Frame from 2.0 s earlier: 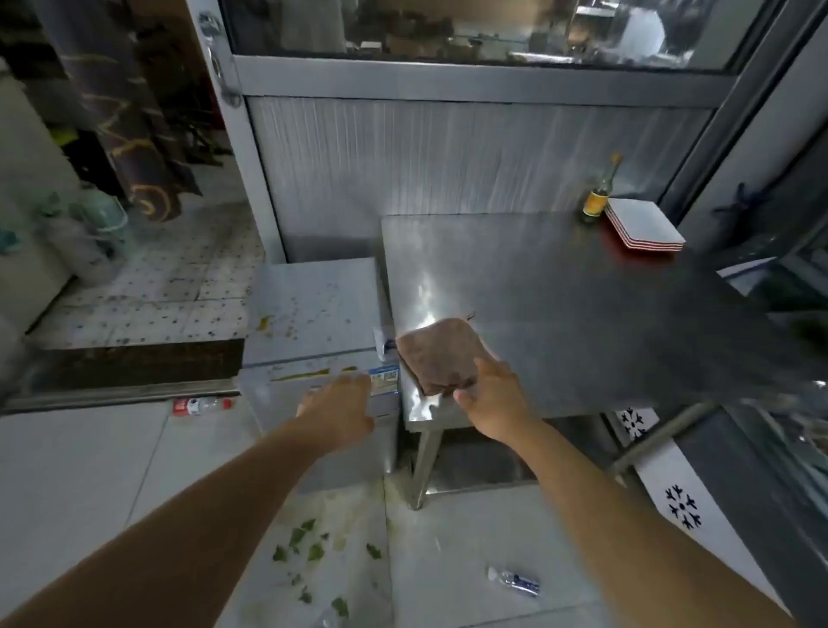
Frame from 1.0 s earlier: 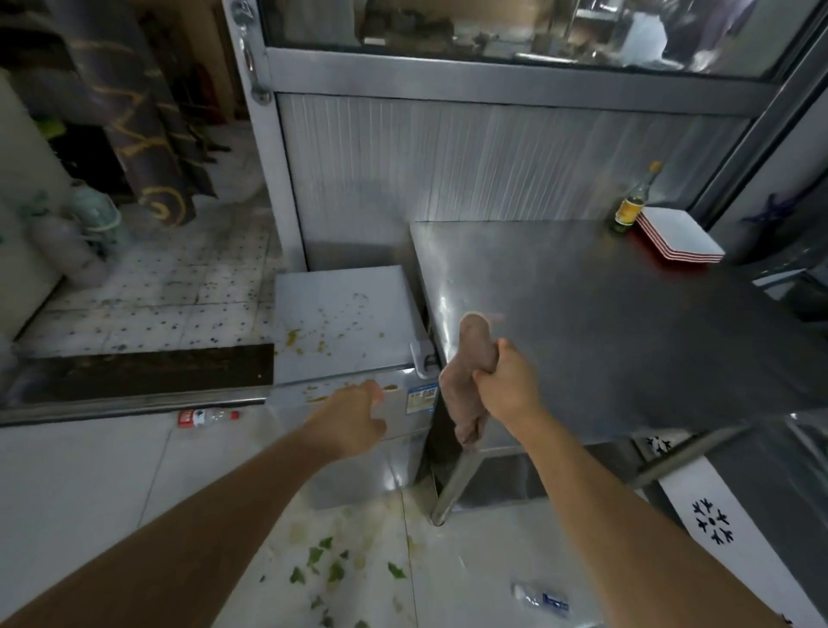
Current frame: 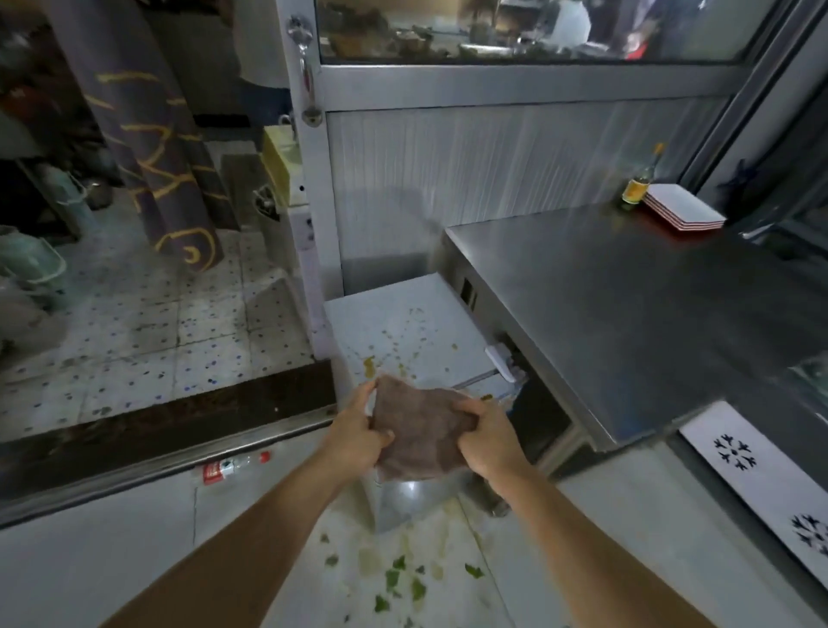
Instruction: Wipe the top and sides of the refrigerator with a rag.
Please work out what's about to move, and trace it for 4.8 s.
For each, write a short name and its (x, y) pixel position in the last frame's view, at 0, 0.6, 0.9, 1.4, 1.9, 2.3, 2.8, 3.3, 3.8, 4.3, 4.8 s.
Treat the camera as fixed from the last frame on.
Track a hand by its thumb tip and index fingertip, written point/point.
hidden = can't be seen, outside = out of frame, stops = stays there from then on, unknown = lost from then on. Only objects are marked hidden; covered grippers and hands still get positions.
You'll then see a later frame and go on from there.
brown rag: (422, 430) (471, 373) (472, 379) (426, 402) (469, 378) (395, 413) (425, 392) (470, 375) (454, 334) (452, 326) (430, 287)
left hand: (394, 433)/(385, 381) (444, 391)/(449, 356) (412, 410)/(406, 374) (395, 447)/(390, 399) (385, 448)/(382, 402) (357, 439)/(358, 403) (367, 423)/(369, 390) (414, 416)/(419, 386) (424, 371)/(420, 342) (382, 314)/(386, 308) (377, 312)/(388, 302)
right hand: (471, 440)/(449, 411) (498, 378)/(501, 347) (460, 375)/(474, 357) (406, 408)/(414, 381) (454, 381)/(469, 358) (369, 425)/(389, 398) (413, 397)/(423, 370) (458, 377)/(469, 356) (438, 331)/(450, 310) (434, 326)/(444, 304) (417, 283)/(421, 270)

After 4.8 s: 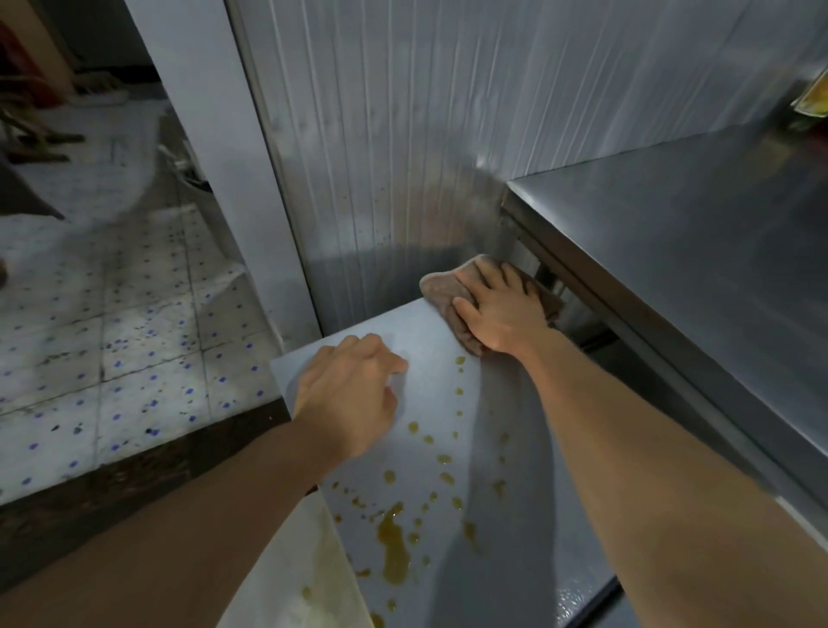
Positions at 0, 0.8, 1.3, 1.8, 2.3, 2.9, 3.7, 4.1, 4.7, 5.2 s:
brown rag: (481, 300) (440, 339) (468, 452) (386, 364) (386, 450) (363, 461) (454, 564) (617, 496) outside (673, 574)
left hand: (389, 376)/(410, 348) (326, 420)/(351, 377) (302, 412)/(331, 375) (278, 428)/(307, 378) (256, 439)/(290, 384) (227, 463)/(249, 395) (313, 517)/(343, 454) (390, 565)/(422, 496) (381, 622)/(413, 529) (485, 570)/(520, 499)
right hand: (457, 296)/(459, 266) (406, 346)/(409, 301) (429, 480)/(420, 413) (345, 376)/(349, 328) (331, 462)/(347, 394) (316, 522)/(294, 438) (394, 598)/(403, 494) (571, 496)/(594, 427) outside (638, 609)/(635, 523)

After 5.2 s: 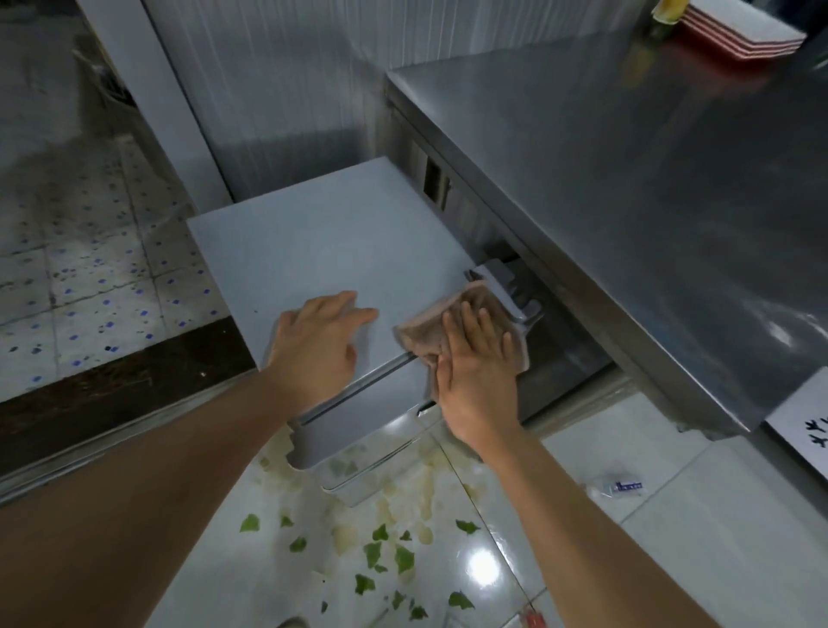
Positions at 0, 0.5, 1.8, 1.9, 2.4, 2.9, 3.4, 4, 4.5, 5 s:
brown rag: (466, 331) (471, 279) (383, 174) (371, 170) (371, 172) (324, 192) (249, 215) (254, 301) (320, 389) (497, 298)
left hand: (345, 342)/(374, 300) (347, 317)/(371, 272) (271, 221)/(289, 194) (269, 220)/(286, 194) (215, 251)/(228, 225) (194, 265)/(217, 232) (143, 266)/(164, 233) (162, 302)/(181, 262) (262, 354)/(293, 318) (328, 361)/(358, 321)
right hand: (438, 350)/(449, 308) (474, 317)/(481, 269) (373, 177)/(383, 158) (365, 171)/(373, 157) (331, 182)/(335, 170) (304, 181)/(303, 162) (216, 217)/(220, 207) (232, 347)/(210, 299) (296, 427)/(292, 388) (478, 318)/(500, 277)

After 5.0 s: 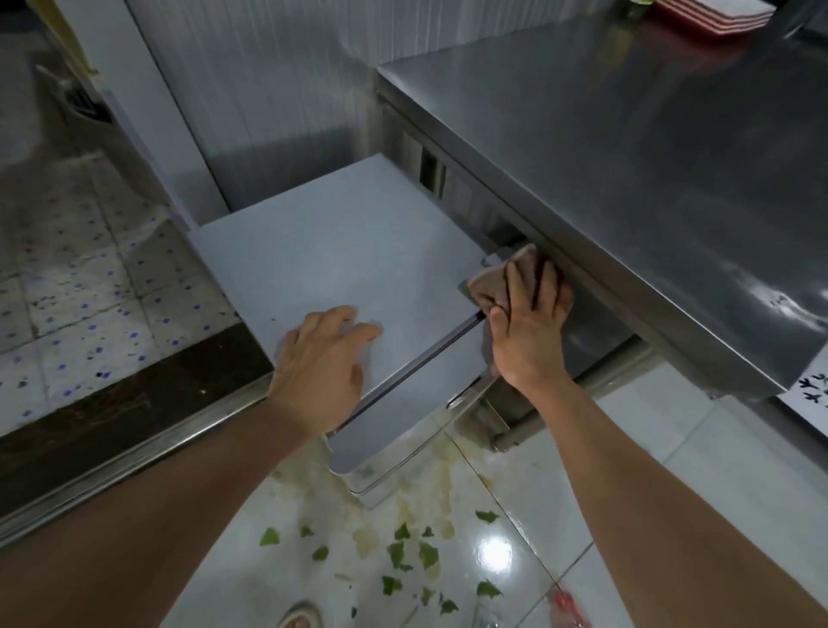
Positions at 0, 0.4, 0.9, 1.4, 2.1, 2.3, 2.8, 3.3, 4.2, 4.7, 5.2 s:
brown rag: (512, 285) (470, 375) (512, 317) (416, 394) (383, 412) (386, 412) (342, 438) (353, 455) (315, 422) (283, 364) (269, 336)
left hand: (352, 364)/(379, 320) (342, 391)/(380, 348) (331, 390)/(377, 354) (292, 376)/(348, 354) (259, 382)/(327, 361) (260, 378)/(329, 359) (261, 375)/(309, 362) (278, 355)/(289, 342) (240, 300)/(247, 282) (208, 274)/(215, 237) (209, 258)/(188, 228)
right hand: (496, 307)/(513, 265) (432, 395)/(477, 344) (484, 324)/(524, 292) (391, 413)/(445, 374) (360, 437)/(409, 396) (362, 436)/(408, 396) (320, 449)/(365, 442) (342, 445)/(356, 436) (312, 414)/(296, 390) (277, 360)/(264, 332) (265, 337)/(248, 307)

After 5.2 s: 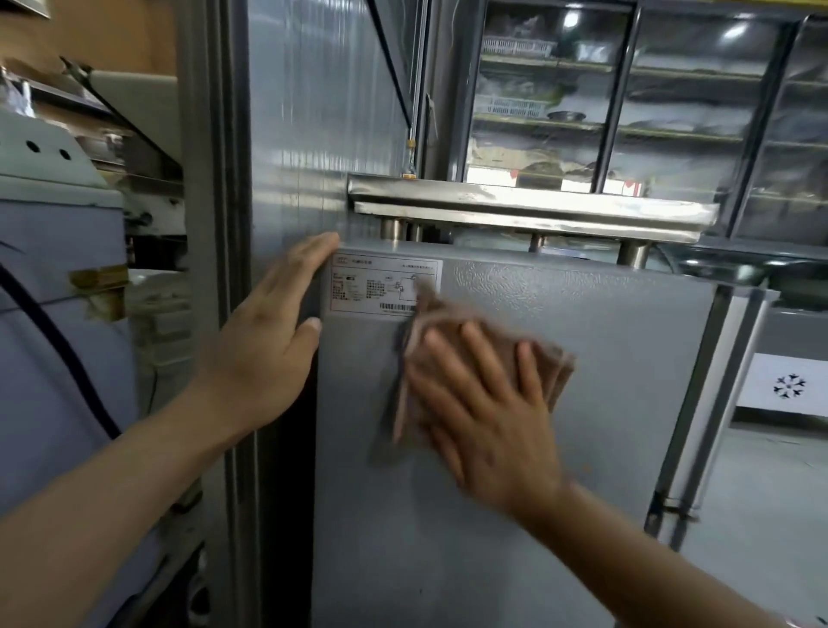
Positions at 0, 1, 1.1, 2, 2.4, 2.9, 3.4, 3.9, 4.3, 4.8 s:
brown rag: (476, 368) (379, 301) (374, 357) (461, 505) (548, 467) (642, 428) (692, 420) (636, 552) (567, 575) (486, 523)
left hand: (313, 314)/(334, 230) (275, 438)/(268, 358) (272, 458)/(264, 379) (370, 459)/(317, 401) (379, 460)/(312, 401) (380, 461)/(313, 400) (371, 473)/(314, 420) (348, 520)/(309, 469) (348, 521)/(308, 476) (333, 566)/(323, 527)
right hand: (430, 418)/(413, 355) (329, 350)/(311, 290) (326, 407)/(308, 356) (438, 546)/(406, 501) (502, 505)/(499, 448) (591, 442)/(611, 382) (638, 427)/(676, 369) (582, 569)/(598, 512) (530, 604)/(507, 563) (447, 564)/(426, 521)

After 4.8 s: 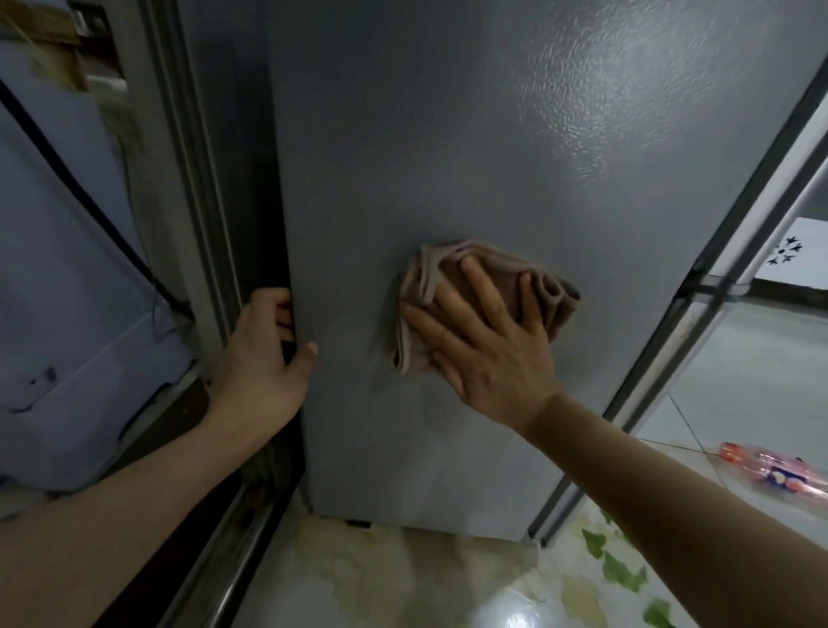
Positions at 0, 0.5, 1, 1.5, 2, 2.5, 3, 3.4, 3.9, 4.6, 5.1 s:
brown rag: (481, 300) (422, 268) (368, 263) (341, 382) (418, 359) (491, 376) (507, 451) (571, 416) (613, 395) (536, 453) (470, 474)
left hand: (316, 332)/(303, 293) (297, 357)/(299, 296) (286, 401)/(292, 343) (258, 410)/(261, 363) (314, 411)/(303, 366) (326, 415)/(306, 363) (329, 429)/(309, 361) (323, 428)/(315, 367) (321, 442)/(309, 374) (334, 457)/(317, 382) (333, 485)/(324, 449)
right hand: (436, 340)/(415, 291) (373, 307)/(355, 248) (327, 302)/(297, 246) (338, 417)/(295, 388) (392, 387)/(364, 352) (465, 399)/(449, 362) (524, 464)/(474, 449) (541, 439)/(532, 407) (573, 428)/(589, 380) (519, 474)/(491, 447) (491, 499)/(462, 460)

